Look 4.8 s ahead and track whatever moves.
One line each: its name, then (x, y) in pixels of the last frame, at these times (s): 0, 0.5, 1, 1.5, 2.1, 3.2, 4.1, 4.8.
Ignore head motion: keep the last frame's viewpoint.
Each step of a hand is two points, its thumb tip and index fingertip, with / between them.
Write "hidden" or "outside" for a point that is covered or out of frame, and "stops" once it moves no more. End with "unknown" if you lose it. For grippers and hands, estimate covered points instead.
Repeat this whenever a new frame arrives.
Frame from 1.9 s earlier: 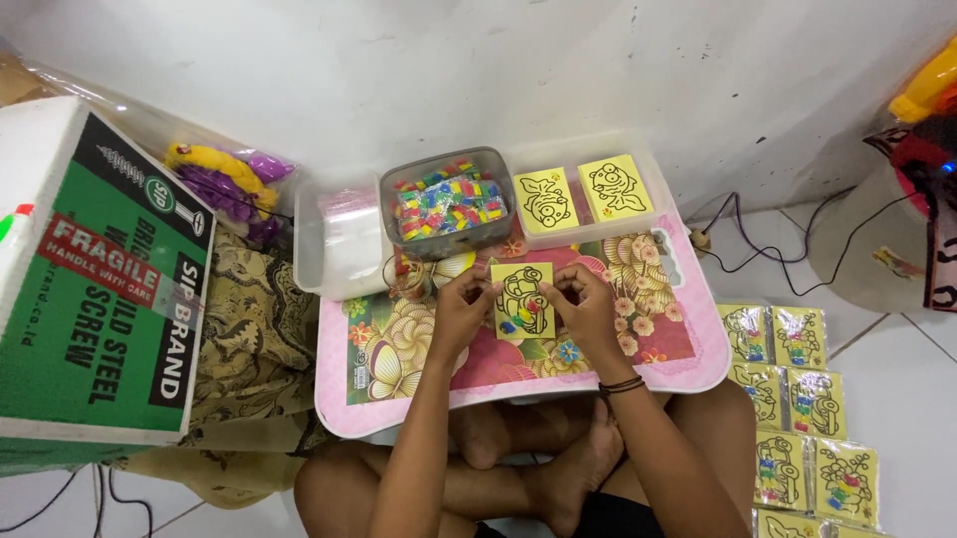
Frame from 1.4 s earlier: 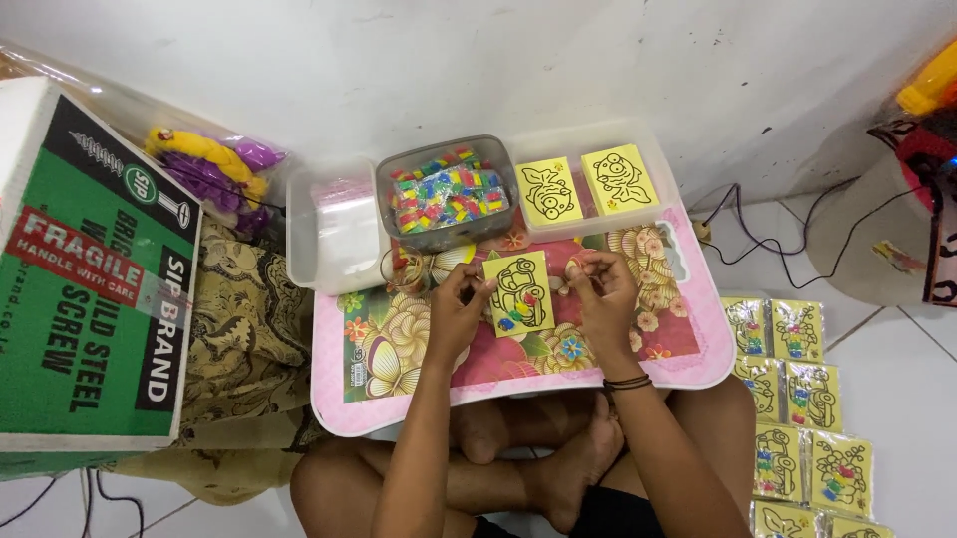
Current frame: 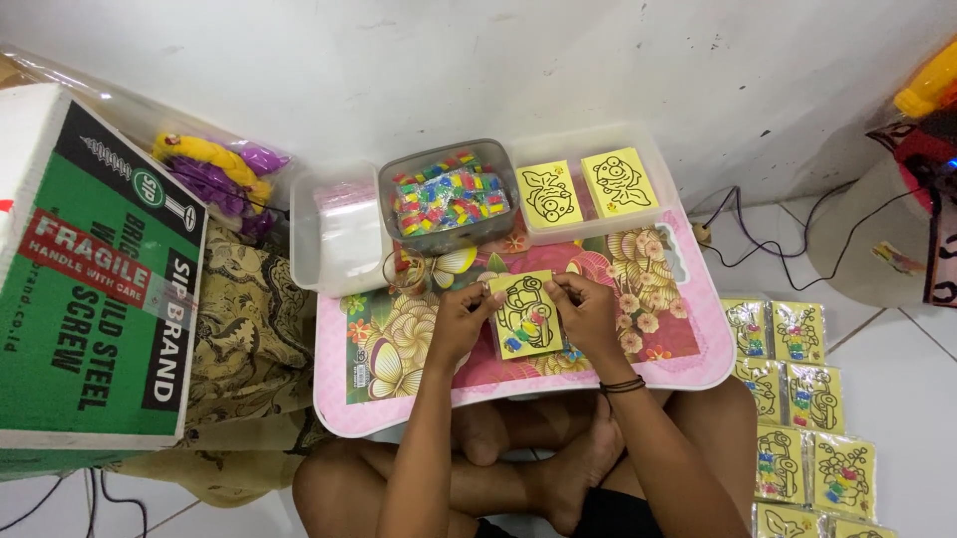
bagged yellow car picture card: (526, 314) (519, 307) (521, 307) (523, 309) (532, 303) (936, 408) (861, 436) (858, 443)
left hand: (508, 297)/(494, 319) (499, 288)/(496, 305) (501, 290)/(497, 308) (503, 291)/(496, 312) (495, 283)/(504, 300) (513, 297)/(517, 303) (498, 287)/(501, 295) (508, 282)/(508, 291)
right hand: (546, 281)/(543, 292) (546, 293)/(547, 260) (545, 288)/(553, 257) (554, 286)/(563, 248) (561, 283)/(564, 257) outside (909, 428)/(897, 428) (897, 434)/(889, 430)

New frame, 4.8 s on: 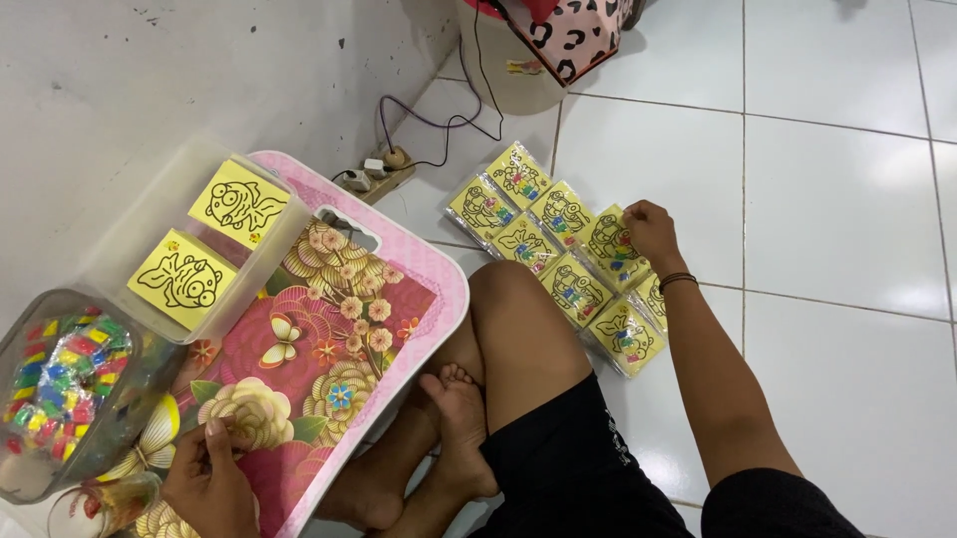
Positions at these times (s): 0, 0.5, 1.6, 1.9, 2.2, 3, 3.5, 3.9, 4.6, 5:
bagged yellow car picture card: (613, 245) (667, 257) (663, 296) (663, 296) (663, 296) (662, 292) (651, 290) (646, 290) (648, 297) (660, 297)
right hand: (627, 218)/(622, 219) (687, 236)/(682, 235) (592, 338)/(608, 299) (603, 343)/(602, 301) (596, 340)/(597, 305) (622, 294)/(634, 269) (641, 292)/(658, 253) (635, 291)/(650, 253) (639, 289)/(658, 248) (607, 328)/(617, 328)

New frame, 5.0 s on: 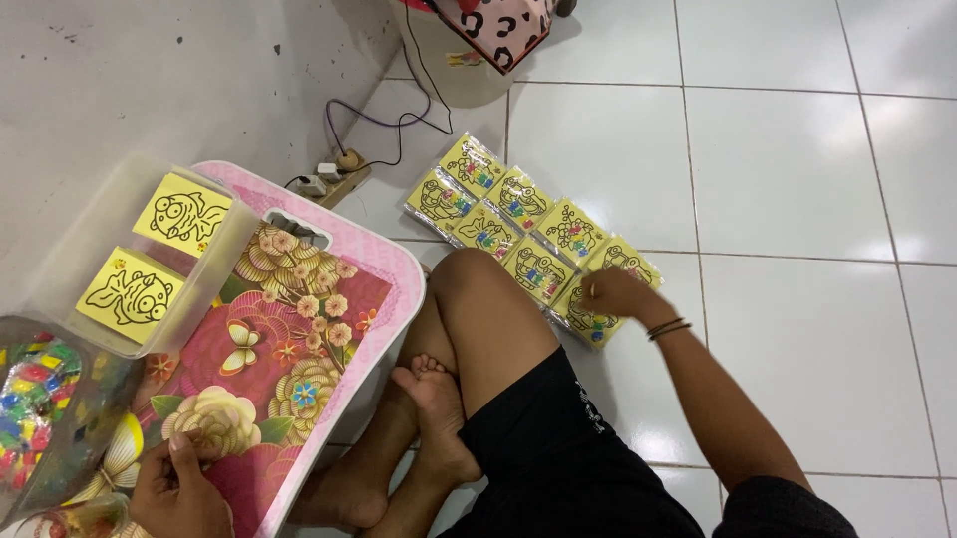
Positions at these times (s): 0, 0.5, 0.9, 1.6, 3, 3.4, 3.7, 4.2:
left hand: (173, 438)/(193, 441) (180, 437)/(200, 438) (179, 436)/(200, 436) (184, 439)/(202, 437) (190, 437)/(206, 436) (175, 459)/(189, 453) (177, 458)/(196, 451) (189, 454)/(201, 443)
right hand: (579, 308)/(590, 306) (567, 319)/(580, 314) (545, 297)/(543, 272) (532, 283)/(512, 253) (411, 225)/(389, 183) (222, 403)/(229, 389) (194, 395)/(211, 374) (203, 383)/(228, 371)

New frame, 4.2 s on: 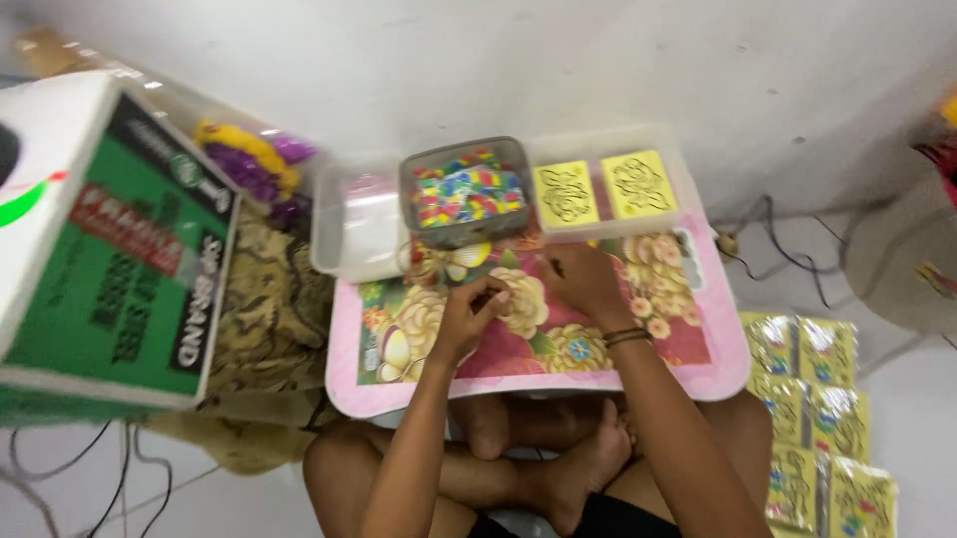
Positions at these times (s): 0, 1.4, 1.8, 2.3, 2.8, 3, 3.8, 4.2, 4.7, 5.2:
clear plastic sleeve: hidden (384, 213) (415, 133) (542, 268) (538, 271) (548, 266) (543, 266) (544, 265) (548, 268) (534, 272)
left hand: (509, 295)/(514, 296) (383, 231)/(375, 211) (404, 178)/(434, 133) (522, 288)/(548, 219) (490, 259)/(536, 241) (444, 264)/(530, 252) (514, 263)/(515, 277) (512, 264)/(513, 276) (520, 267)/(523, 270) (476, 246)/(514, 269)
right hand: (540, 267)/(551, 274) (556, 253)/(564, 268) (560, 261)/(566, 261) (604, 256)/(559, 245) (573, 259)/(577, 265) (582, 249)/(579, 256) (588, 244)/(587, 255) (589, 245)/(587, 255) (591, 251)/(587, 245) (581, 252)/(566, 244)

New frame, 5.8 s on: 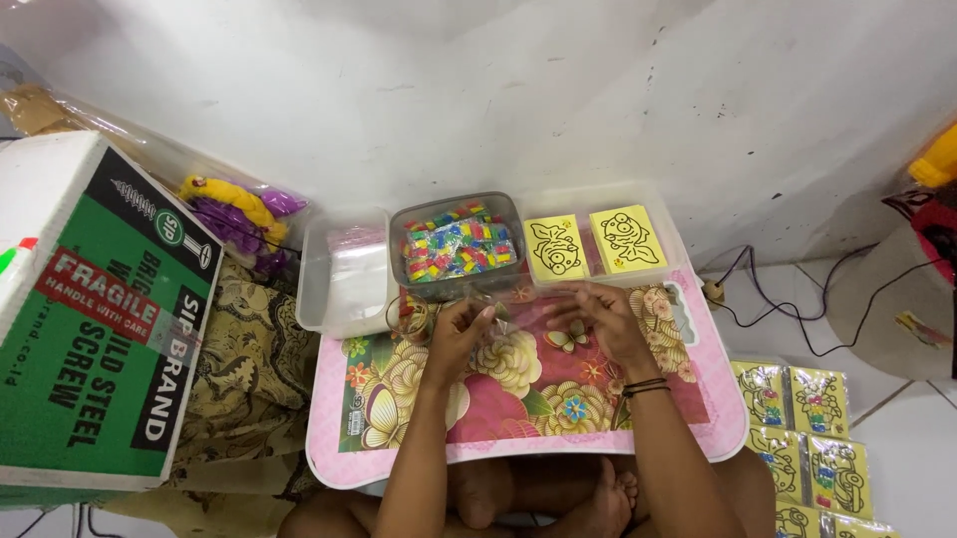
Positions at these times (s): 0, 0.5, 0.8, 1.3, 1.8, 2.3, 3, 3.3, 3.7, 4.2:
yellow fish picture card: (555, 248) (555, 248) (555, 248) (555, 248) (555, 248) (555, 248) (559, 242) (561, 238) (564, 236) (616, 241)
right hand: (581, 293)/(553, 286) (583, 293)/(558, 273) (578, 298)/(552, 281) (598, 285)/(576, 284) (590, 283)/(584, 263) (574, 284)/(576, 272) (586, 274)/(586, 273) (582, 263)/(587, 259) (596, 253)/(603, 243) (607, 270)/(674, 230)

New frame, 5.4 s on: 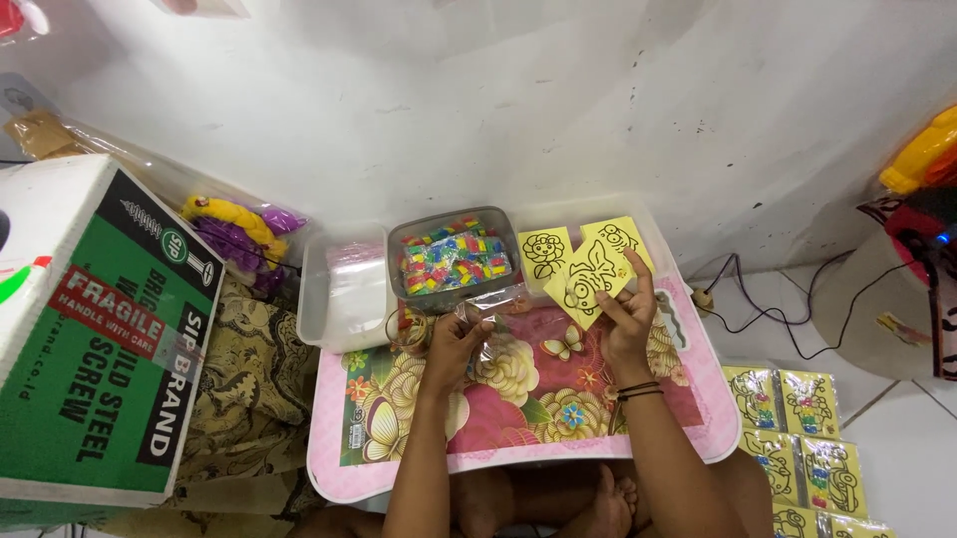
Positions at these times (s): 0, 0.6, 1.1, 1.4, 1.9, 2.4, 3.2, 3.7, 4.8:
clear plastic sleeve: (513, 314) (515, 310) (532, 307) (530, 310) (531, 313) (524, 316) stops
yellow fish picture card: (589, 281) (584, 283) (566, 295) (556, 301) (556, 305) (536, 312) (528, 310) (519, 311) (509, 314)
left hand: (492, 321)/(488, 330) (498, 325)/(493, 328) (494, 319)/(495, 323) (494, 320)/(494, 320) (492, 316)/(492, 315) (493, 317)/(495, 318) (497, 324)/(490, 315) (497, 325)/(489, 307) (499, 328)/(490, 302)
right hand: (606, 295)/(634, 257) (596, 290)/(630, 265) (589, 291)/(614, 283) (593, 285)/(600, 285) (575, 296)/(583, 291) (564, 305)/(569, 312) (571, 300)/(567, 294) (552, 310)/(555, 303) (550, 310)/(548, 300)

